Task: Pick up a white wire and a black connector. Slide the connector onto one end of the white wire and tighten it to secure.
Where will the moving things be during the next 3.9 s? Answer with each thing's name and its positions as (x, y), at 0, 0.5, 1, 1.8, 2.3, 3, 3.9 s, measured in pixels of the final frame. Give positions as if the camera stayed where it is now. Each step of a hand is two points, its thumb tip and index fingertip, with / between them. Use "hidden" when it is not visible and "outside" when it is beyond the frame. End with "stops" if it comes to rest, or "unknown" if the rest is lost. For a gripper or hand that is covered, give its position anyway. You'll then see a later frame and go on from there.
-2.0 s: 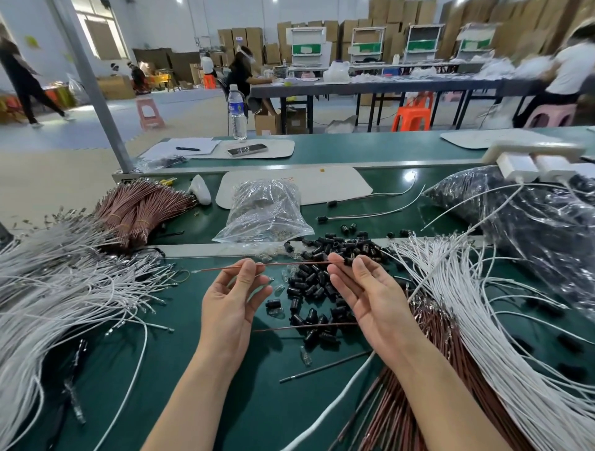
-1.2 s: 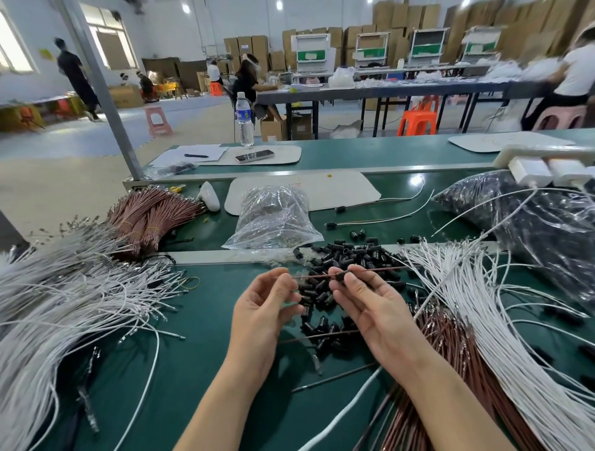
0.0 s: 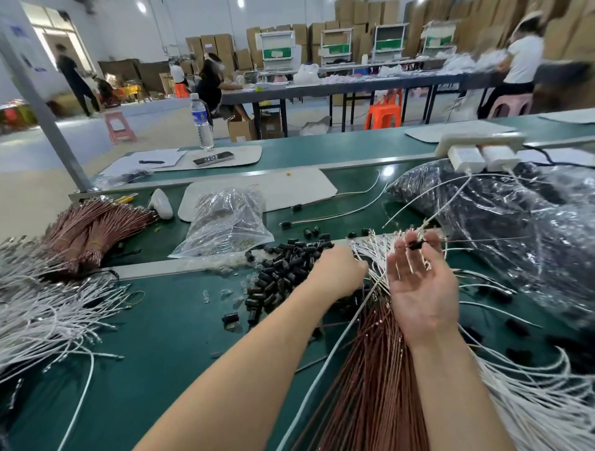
black connector: (416, 245) (415, 244) (333, 252) (317, 262) (285, 272) (323, 258) (315, 262)
brown wire: (451, 242) (447, 241) (363, 229) (346, 229) (320, 227) (355, 239) (350, 265)
white wire: (381, 274) (380, 272) (280, 225) (228, 329) (185, 334) (176, 292) (173, 300)
left hand: (360, 262)/(353, 278) (361, 237)/(366, 253) (144, 205)/(167, 205) (169, 294)/(167, 304) (261, 294)/(257, 280) (206, 283)/(213, 270) (213, 285)/(220, 273)
right hand: (416, 245)/(419, 231) (414, 242)/(421, 230) (336, 254)/(335, 234) (321, 262)/(313, 243) (290, 273)/(279, 256) (327, 262)/(327, 246) (318, 269)/(317, 255)

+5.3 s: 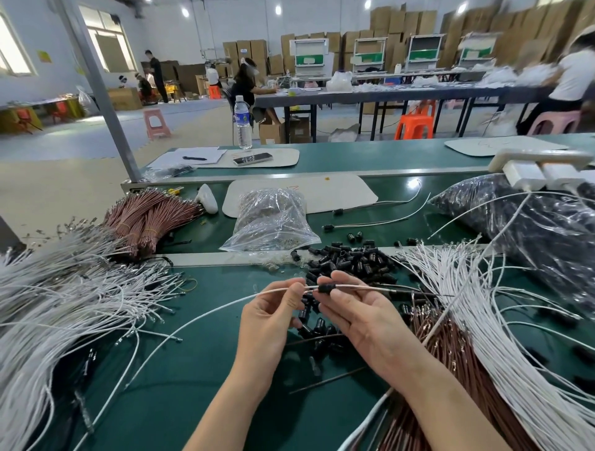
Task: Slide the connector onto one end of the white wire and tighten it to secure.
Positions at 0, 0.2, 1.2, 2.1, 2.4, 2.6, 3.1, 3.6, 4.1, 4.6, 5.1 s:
black connector: (326, 287) (320, 292) (288, 278) (234, 267) (320, 293) (328, 294) (326, 298) (286, 278) (314, 288) (344, 282) (332, 292)
brown wire: (377, 289) (377, 292) (339, 276) (285, 228) (380, 286) (392, 284) (390, 284) (361, 244) (369, 273) (386, 274) (373, 276)
white wire: (256, 296) (261, 299) (265, 281) (323, 237) (401, 277) (406, 275) (403, 275) (430, 212) (406, 268) (413, 275) (407, 269)
left hand: (299, 283)/(305, 279) (311, 291)/(318, 286) (277, 282)/(282, 273) (228, 273)/(234, 266) (309, 293)/(314, 284) (309, 293)/(311, 287) (318, 303)/(319, 290) (278, 284)/(280, 274) (303, 293)/(306, 282) (306, 294)/(308, 288) (306, 292)/(311, 297)
right hand: (334, 294)/(326, 274) (330, 291)/(319, 281) (392, 262)/(376, 262) (377, 260)/(349, 262) (335, 277)/(323, 265) (346, 275)/(331, 270) (340, 276)/(325, 265) (456, 199)/(447, 187) (347, 275)/(334, 275) (359, 274)/(349, 271) (346, 282)/(334, 275)

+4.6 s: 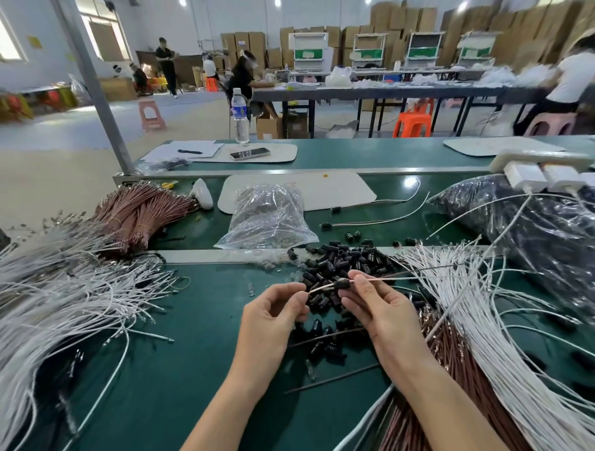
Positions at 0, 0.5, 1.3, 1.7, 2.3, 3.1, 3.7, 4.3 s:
black connector: (342, 284) (330, 294) (329, 294) (327, 296) (325, 294) (341, 293) stops
brown wire: (386, 276) (373, 278) (372, 280) (373, 280) (372, 277) (375, 279) stops
left hand: (303, 295)/(305, 289) (303, 294)/(308, 298) (304, 291)/(313, 303) (306, 295)/(314, 303) (306, 294)/(313, 305) (313, 295)/(318, 306) (312, 297)/(318, 310) (318, 300)/(324, 306)
right hand: (358, 276)/(347, 272) (345, 284)/(333, 277) (345, 284)/(333, 275) (343, 287)/(333, 275) (345, 284)/(331, 272) (330, 295)/(325, 282) (321, 306)/(325, 278) (324, 303)/(333, 268)

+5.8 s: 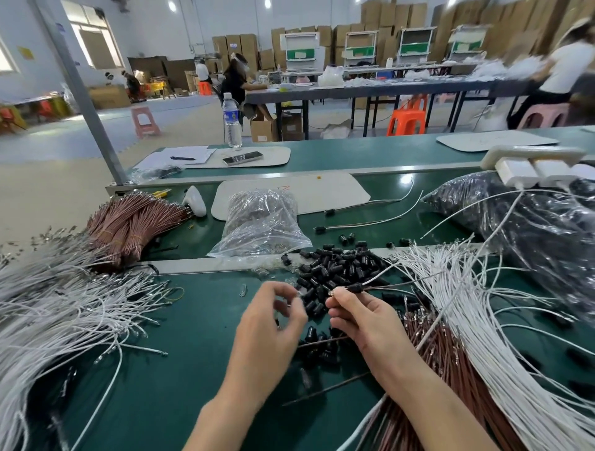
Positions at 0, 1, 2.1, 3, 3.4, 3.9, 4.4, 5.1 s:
black connector: (353, 289) (348, 292) (345, 296) (349, 302) (340, 298) (323, 304) (306, 305) (300, 309)
brown wire: (395, 284) (386, 277) (383, 289) (388, 296) (382, 292) (377, 293) (370, 293) (370, 298)
white wire: (400, 261) (405, 286) (401, 279) (402, 284) (400, 285) (395, 282) (398, 288) (397, 293)
small clear plastic insert: (299, 296) (318, 302) (320, 305) (320, 309) (318, 305) hidden hidden hidden
left hand: (301, 302)/(298, 299) (315, 313)/(313, 312) (327, 315)/(318, 306) (321, 317)/(319, 308) (318, 314)/(315, 306) (316, 315)/(318, 304) (317, 308)/(316, 293) (311, 305)/(307, 279)
right hand: (337, 289)/(326, 296) (331, 292)/(318, 300) (328, 299)/(317, 302) (323, 303)/(320, 309) (330, 293)/(313, 299) (331, 295)/(311, 294) (325, 300)/(320, 292) (330, 298)/(318, 296)

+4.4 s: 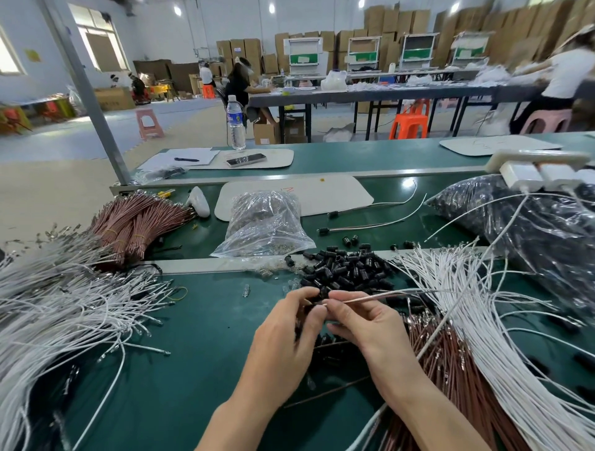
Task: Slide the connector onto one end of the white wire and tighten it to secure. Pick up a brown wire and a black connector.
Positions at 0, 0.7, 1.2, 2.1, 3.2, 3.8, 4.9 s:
black connector: (311, 307) (305, 311) (299, 306) (251, 286) (324, 233) stops
brown wire: (377, 296) (376, 300) (376, 300) (329, 280) (376, 233) stops
white wire: (404, 291) (404, 296) (404, 299) (384, 267) (433, 231) stops
brown wire: (325, 346) (325, 346) (325, 346) (325, 346) hidden (283, 233) (308, 275)
black connector: hidden hidden hidden hidden hidden (381, 309) (381, 283)
left hand: (322, 310)/(321, 295) (317, 307)/(313, 281) (312, 301)/(309, 314) (261, 271)/(276, 290) (395, 334)/(382, 325) (255, 200)/(261, 204) (263, 280)/(274, 276)
right hand: (330, 302)/(326, 294) (335, 300)/(323, 298) (338, 302)/(328, 301) (400, 262)/(385, 255) (430, 242)/(421, 230) (368, 298)/(364, 290) (392, 286)/(382, 274)

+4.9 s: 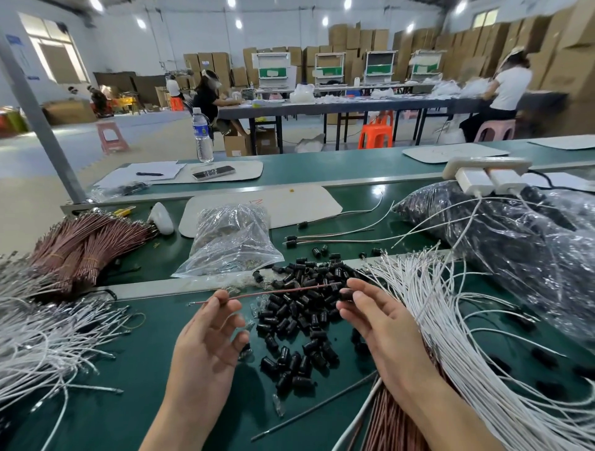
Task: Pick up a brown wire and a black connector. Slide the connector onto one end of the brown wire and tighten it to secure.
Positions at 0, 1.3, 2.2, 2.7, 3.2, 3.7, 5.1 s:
brown wire: (270, 292) (270, 304) (279, 302) (284, 308) (366, 290) (457, 264) (403, 277)
black connector: (347, 294) (345, 292) (342, 294) (341, 296) (349, 291) (447, 266) (390, 274)
left hand: (221, 300)/(233, 295) (228, 302)/(241, 302) (247, 305)/(260, 305) (252, 308)/(266, 309) (307, 324)/(310, 301) (385, 279)/(377, 304) (267, 303)/(246, 336)
right hand: (357, 296)/(347, 284) (353, 297)/(346, 276) (352, 296)/(342, 280) (350, 300)/(340, 280) (357, 288)/(343, 277) (455, 268)/(445, 250) (396, 278)/(385, 269)

